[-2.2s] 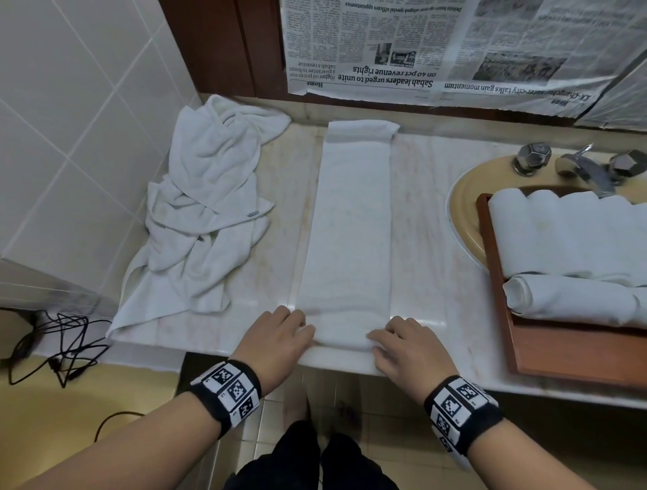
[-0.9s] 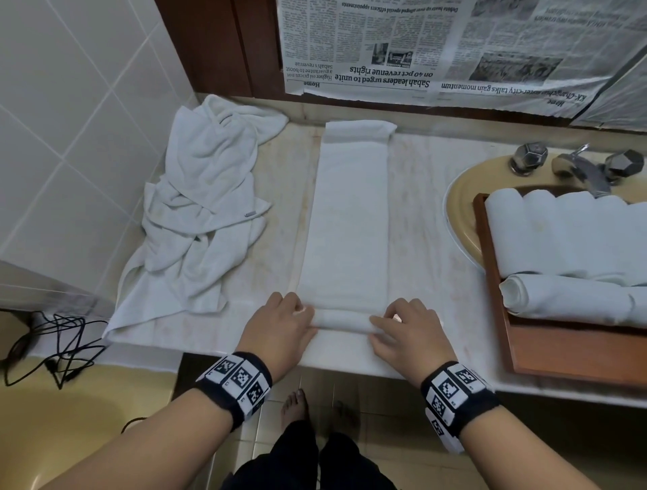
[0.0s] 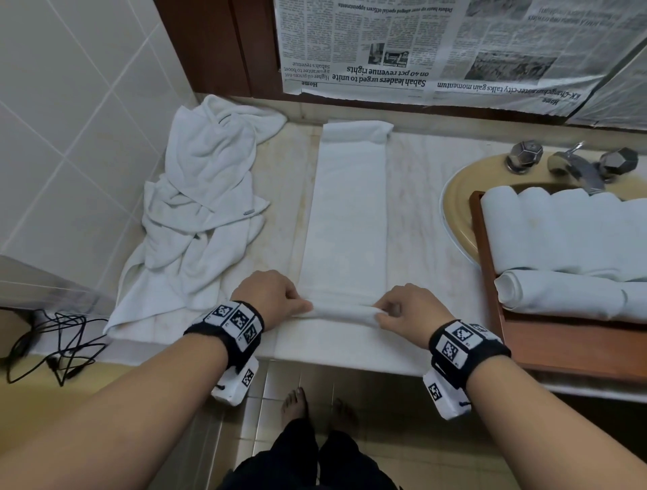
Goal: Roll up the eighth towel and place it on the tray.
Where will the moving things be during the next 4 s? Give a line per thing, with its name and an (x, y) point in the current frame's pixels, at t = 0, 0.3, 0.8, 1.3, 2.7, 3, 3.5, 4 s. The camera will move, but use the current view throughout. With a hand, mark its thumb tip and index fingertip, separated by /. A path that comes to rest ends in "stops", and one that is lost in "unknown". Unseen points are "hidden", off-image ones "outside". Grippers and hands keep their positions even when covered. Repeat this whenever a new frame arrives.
white hand towel (eighth): (347, 227) (347, 226) (347, 224) (348, 224) (351, 216) stops
left hand: (311, 302)/(295, 307) (314, 297)/(307, 299) (310, 323)/(301, 307) (317, 304)/(304, 302) (323, 298)/(317, 282) (315, 303)/(314, 284) (315, 297)/(310, 283) (319, 275)/(318, 267)
right hand: (376, 315)/(375, 312) (378, 313)/(372, 311) (382, 328)/(376, 311) (382, 325)/(380, 313) (387, 314)/(382, 294) (387, 309)/(382, 289) (387, 310)/(386, 293) (384, 289)/(383, 282)

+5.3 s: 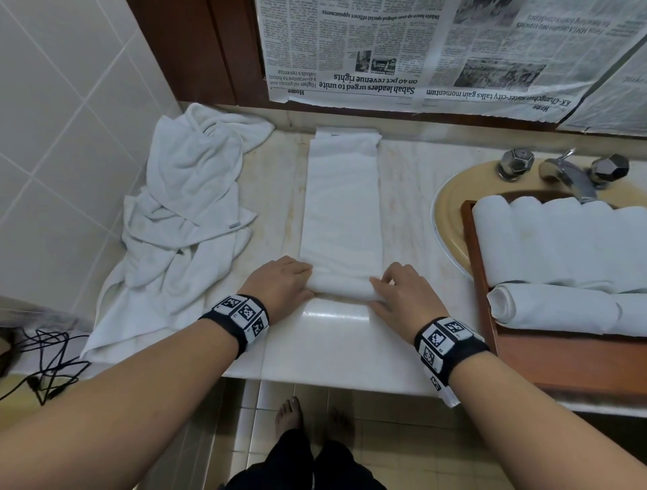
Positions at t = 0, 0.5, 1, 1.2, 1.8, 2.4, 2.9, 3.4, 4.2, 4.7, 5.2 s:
left hand: (310, 294)/(305, 279) (312, 279)/(304, 279) (313, 263)/(302, 261) (317, 274)/(306, 270) (318, 301)/(306, 268) (316, 289)/(304, 277) (323, 263)/(282, 283) (321, 277)/(308, 263) (313, 272)/(311, 262) (312, 251)/(290, 278) (314, 248)/(310, 251)
right hand: (378, 307)/(376, 287) (376, 287)/(378, 279) (378, 269)/(376, 265) (370, 292)/(374, 269) (376, 314)/(378, 296) (376, 297)/(376, 287) (378, 279)/(385, 282) (372, 290)/(380, 275) (381, 281)/(379, 269) (383, 258)/(386, 269) (377, 261)/(378, 253)

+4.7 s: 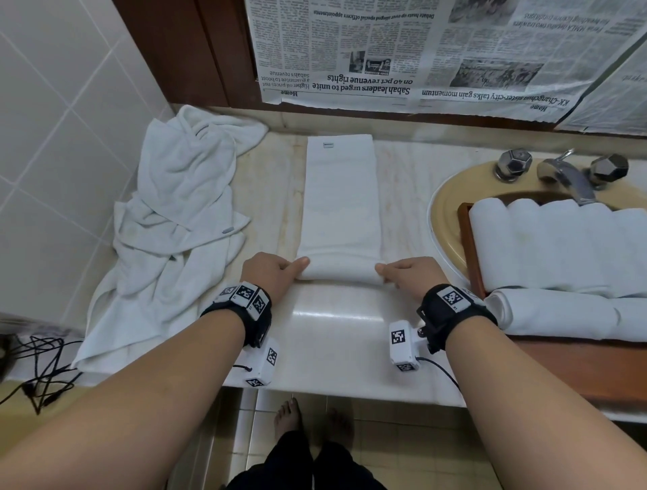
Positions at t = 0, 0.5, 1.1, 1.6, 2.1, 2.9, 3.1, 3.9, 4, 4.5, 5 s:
white hand towel (eighth): (341, 216) (341, 214) (342, 239) (340, 244) (341, 239) (343, 236) (343, 236) (342, 224) (342, 223) (343, 233) (336, 250)
left hand: (305, 257)/(283, 284) (308, 253)/(304, 256) (315, 299)/(302, 282) (314, 294)/(305, 284) (315, 269)/(279, 289) (319, 290)/(309, 265) (317, 282)/(309, 258) (311, 240)/(298, 258) (311, 236)/(303, 241) (318, 278)/(310, 246) (307, 289)/(302, 266)
right hand: (378, 263)/(382, 274) (372, 266)/(374, 258) (371, 312)/(373, 284) (368, 307)/(373, 291) (371, 286)/(384, 287) (367, 296)/(377, 271) (375, 290)/(378, 266) (379, 243)/(385, 247) (378, 242)/(384, 239) (369, 287)/(375, 259) (366, 296)/(372, 271)

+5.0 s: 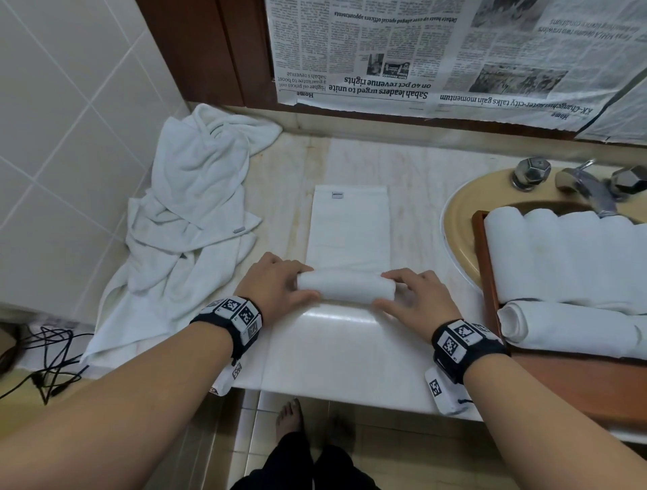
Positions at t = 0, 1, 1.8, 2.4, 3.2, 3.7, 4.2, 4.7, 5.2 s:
white hand towel (eighth): (348, 255) (349, 249) (349, 243) (350, 232) (352, 248) (354, 279) (355, 268) (355, 262) (356, 276)
left hand: (317, 293)/(313, 269) (319, 257)/(306, 254) (322, 266)/(311, 253) (320, 230)/(295, 254) (331, 274)/(320, 242) (325, 290)/(324, 277) (324, 255)/(303, 290) (325, 241)/(313, 259) (331, 296)/(316, 257)
right hand: (377, 303)/(383, 277) (382, 271)/(385, 268) (381, 274)/(382, 256) (387, 235)/(392, 260) (379, 275)/(390, 247) (388, 296)/(390, 279) (393, 263)/(400, 294) (396, 249)/(398, 258) (386, 301)/(397, 266)

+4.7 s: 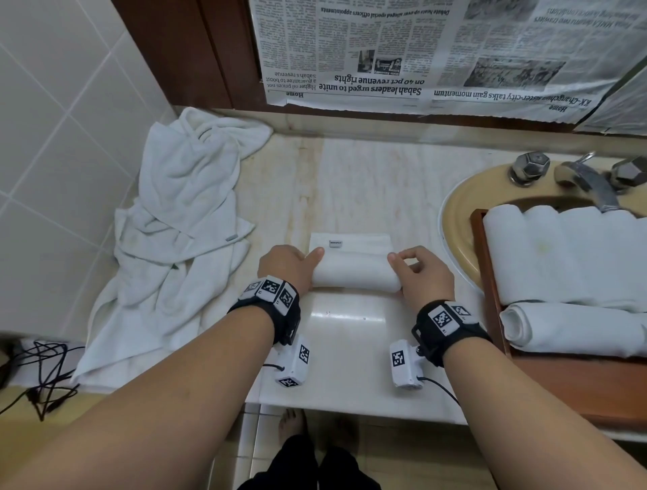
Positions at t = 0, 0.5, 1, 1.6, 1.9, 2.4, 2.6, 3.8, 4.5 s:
white hand towel (eighth): (352, 268) (353, 283) (353, 311) (353, 296) (353, 290) (354, 297) (357, 305) (364, 301) (535, 331)
left hand: (320, 246)/(308, 265) (328, 304)/(311, 263) (319, 315)/(316, 309) (316, 275)/(302, 313) (318, 265)/(298, 293) (327, 306)/(312, 279) (324, 310)/(316, 294) (332, 269)/(329, 285) (470, 284)/(464, 275)
right hand: (394, 253)/(395, 262) (385, 307)/(395, 270) (388, 312)/(388, 301) (391, 277)/(396, 295) (392, 270)/(397, 274) (384, 316)/(398, 278) (386, 320)/(398, 286) (393, 304)/(406, 302) (586, 352)/(591, 327)

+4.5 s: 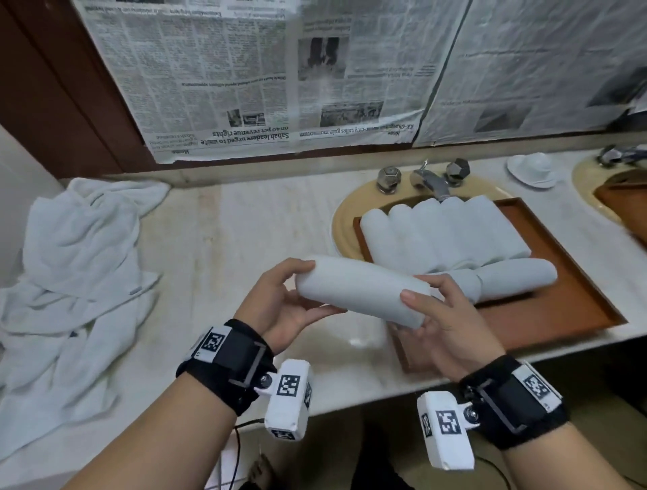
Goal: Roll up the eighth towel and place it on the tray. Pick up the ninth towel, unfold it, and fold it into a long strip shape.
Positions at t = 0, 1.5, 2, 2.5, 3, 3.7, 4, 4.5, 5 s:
white hand towel (eighth): (366, 289) (470, 321) (470, 320) (473, 319) (488, 318) hidden hidden hidden hidden
white hand towel (ninth): (81, 253) (81, 253) (81, 253) (81, 253) (81, 253) (81, 253) (101, 253) (82, 264) (12, 161)
left hand: (324, 269)/(328, 266) (432, 335)/(414, 314) (428, 332)/(414, 321) (422, 323)/(412, 322) (373, 290)/(368, 290) (80, 335)/(50, 321) (81, 320)/(81, 308) outside unknown
right hand: (410, 296)/(418, 280) (494, 331)/(486, 304) (490, 320)/(482, 302) (493, 319)/(483, 301) (486, 269)/(478, 259) (122, 291)/(119, 277) (119, 301)/(111, 291) (2, 198)/outside unknown

